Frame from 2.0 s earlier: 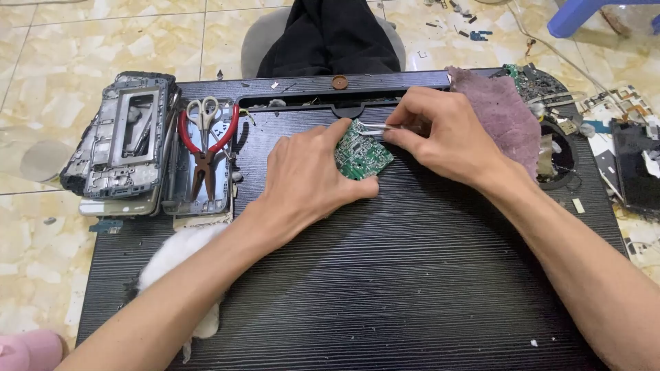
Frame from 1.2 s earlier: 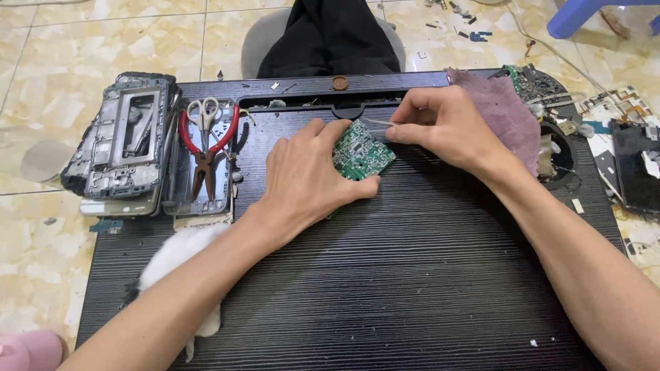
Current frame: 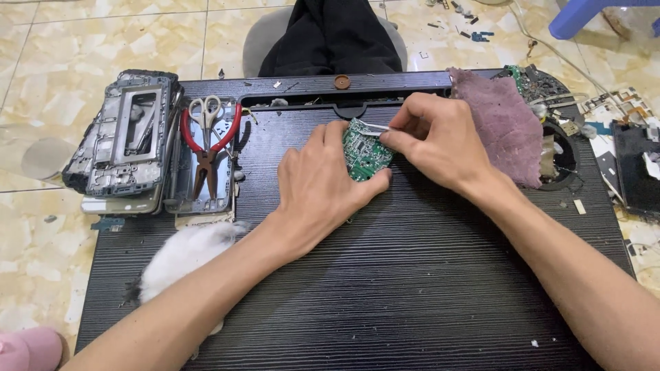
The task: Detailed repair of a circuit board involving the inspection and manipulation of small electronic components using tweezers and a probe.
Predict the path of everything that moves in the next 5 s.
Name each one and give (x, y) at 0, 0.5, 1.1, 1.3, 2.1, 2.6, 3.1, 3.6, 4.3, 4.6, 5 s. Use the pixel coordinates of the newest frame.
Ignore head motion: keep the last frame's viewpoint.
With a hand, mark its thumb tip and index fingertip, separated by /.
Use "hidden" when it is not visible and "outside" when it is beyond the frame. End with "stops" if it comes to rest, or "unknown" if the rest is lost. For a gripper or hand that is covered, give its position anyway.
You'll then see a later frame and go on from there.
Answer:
green circuit board: (365, 153) (364, 153) (363, 151) (362, 148) (357, 139) stops
right hand: (388, 135)/(392, 128) (386, 139)/(387, 132) (386, 128)/(389, 130) (396, 127)/(398, 120) (386, 130)/(389, 138) (382, 133)/(386, 139) (379, 137)/(388, 141) (380, 136)/(387, 137) (375, 136)/(388, 138) stops

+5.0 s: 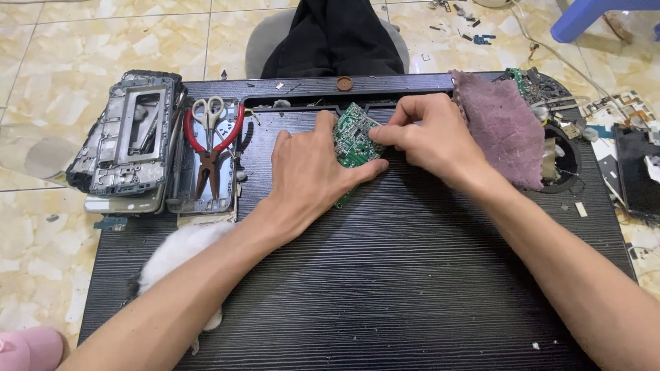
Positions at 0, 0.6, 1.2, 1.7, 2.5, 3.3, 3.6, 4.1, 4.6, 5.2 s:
curved metal tweezers: (377, 125) (373, 125) (371, 127) (389, 129) (392, 139) (390, 140) (368, 127) (387, 140) (365, 127) (374, 121)

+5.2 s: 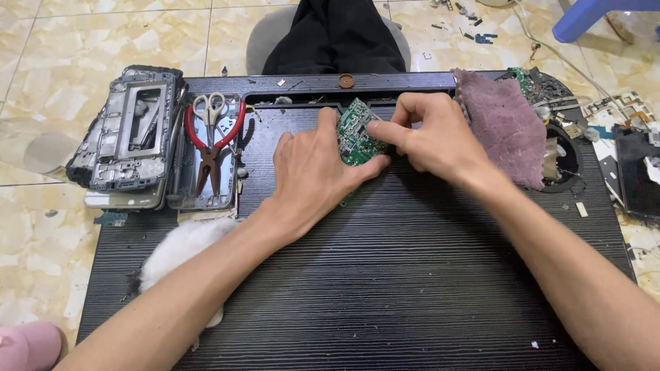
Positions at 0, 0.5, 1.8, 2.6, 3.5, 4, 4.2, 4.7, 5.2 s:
curved metal tweezers: (375, 120) (389, 121) (388, 127) stops
left hand: (381, 156)/(338, 127) (376, 161)/(342, 112) (373, 165)/(354, 112) (378, 167)/(354, 114) (377, 167)/(353, 113) (377, 166)/(353, 114) (377, 167)/(353, 114) stops
right hand: (376, 133)/(395, 141) (394, 129)/(398, 132) (396, 134)/(400, 129) (391, 129)/(397, 126) (394, 136)/(397, 132) (391, 135)/(396, 133) (389, 135)/(395, 134) (389, 124)/(401, 119) (375, 135)/(381, 126)

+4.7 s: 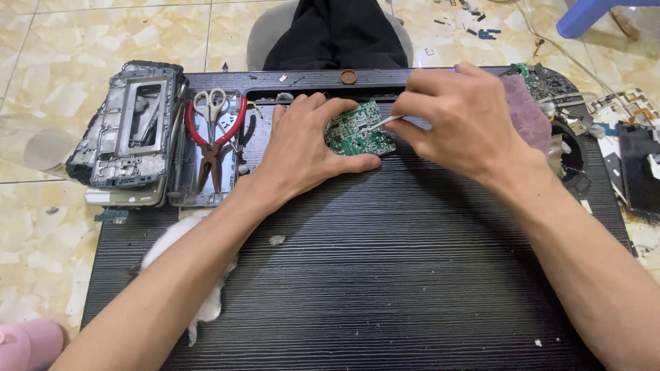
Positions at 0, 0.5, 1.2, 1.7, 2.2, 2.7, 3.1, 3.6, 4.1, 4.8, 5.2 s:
green circuit board: (359, 133) (359, 134) (359, 133) (361, 146) (361, 157) (366, 155) (363, 156) (363, 154) (367, 154) stops
curved metal tweezers: (390, 120) (386, 122) (388, 127) (388, 124) (385, 132) (386, 131) (379, 137) (379, 135) stops
left hand: (378, 166)/(353, 108) (378, 168)/(354, 108) (380, 157)/(344, 108) (352, 140)/(335, 121) (368, 161)/(327, 115) (378, 169)/(328, 122) stops
right hand: (390, 119)/(403, 114) (376, 131)/(382, 122) (390, 132)/(392, 128) (388, 125)/(384, 123) (379, 134)/(372, 125) (390, 134)/(381, 127) (385, 137)/(382, 137) (383, 138)/(386, 133) (384, 140)/(386, 137) (382, 144)/(397, 148) (380, 143)/(399, 148)

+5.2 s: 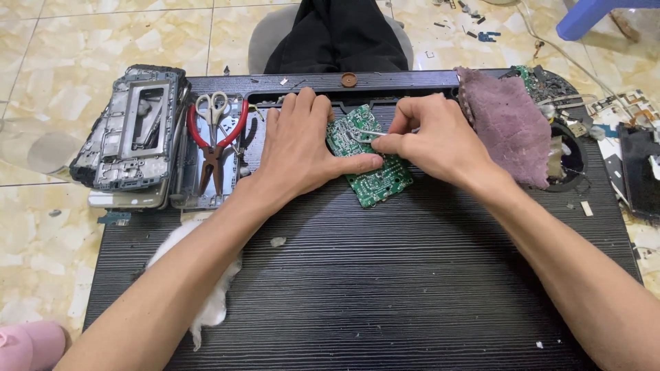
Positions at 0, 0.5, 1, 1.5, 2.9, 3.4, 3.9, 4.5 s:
green circuit board: (368, 155) (368, 153) (369, 153) (367, 152) (377, 150) (372, 173) (383, 153) (388, 147)
curved metal tweezers: (382, 133) (383, 130) (389, 119) (394, 109) (394, 103) stops
left hand: (379, 166)/(328, 126) (380, 166)/(326, 128) (380, 165)/(326, 127) (378, 164)/(331, 119) (346, 161)/(332, 121) (348, 164)/(345, 114) (360, 186)/(361, 110) (380, 184)/(376, 108)
right hand: (380, 144)/(399, 148) (378, 141)/(395, 146) (383, 128)/(398, 132) (389, 117)/(409, 122) (245, 154)/(257, 149) (331, 94)/(327, 89) (424, 77)/(421, 62) (425, 81)/(432, 66)

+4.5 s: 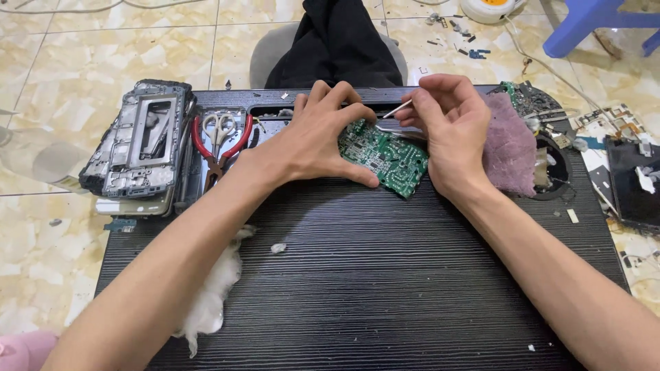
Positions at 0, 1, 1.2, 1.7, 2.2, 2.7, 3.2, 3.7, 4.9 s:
green circuit board: (383, 157) (368, 150) (368, 150) (368, 147) (370, 148) (371, 148) (374, 147) (370, 149) (383, 159)
thin metal probe: (398, 108) (370, 136) (369, 139) (370, 142) (372, 141) (374, 142) (374, 143) (368, 141) (385, 149)
left hand: (375, 192)/(372, 120) (368, 181)/(343, 126) (370, 181)/(344, 128) (372, 176)/(342, 128) (365, 151)/(371, 118) (373, 157)/(368, 141) (373, 158)/(371, 139) (372, 158)/(372, 140) (379, 159)/(366, 159)
right hand: (417, 95)/(423, 82) (389, 121)/(397, 111) (387, 123)/(400, 114) (388, 127)/(399, 124) (381, 134)/(392, 130) (388, 133)/(398, 127) (385, 133)/(397, 127) (380, 131)/(388, 124) (209, 153)/(195, 173)

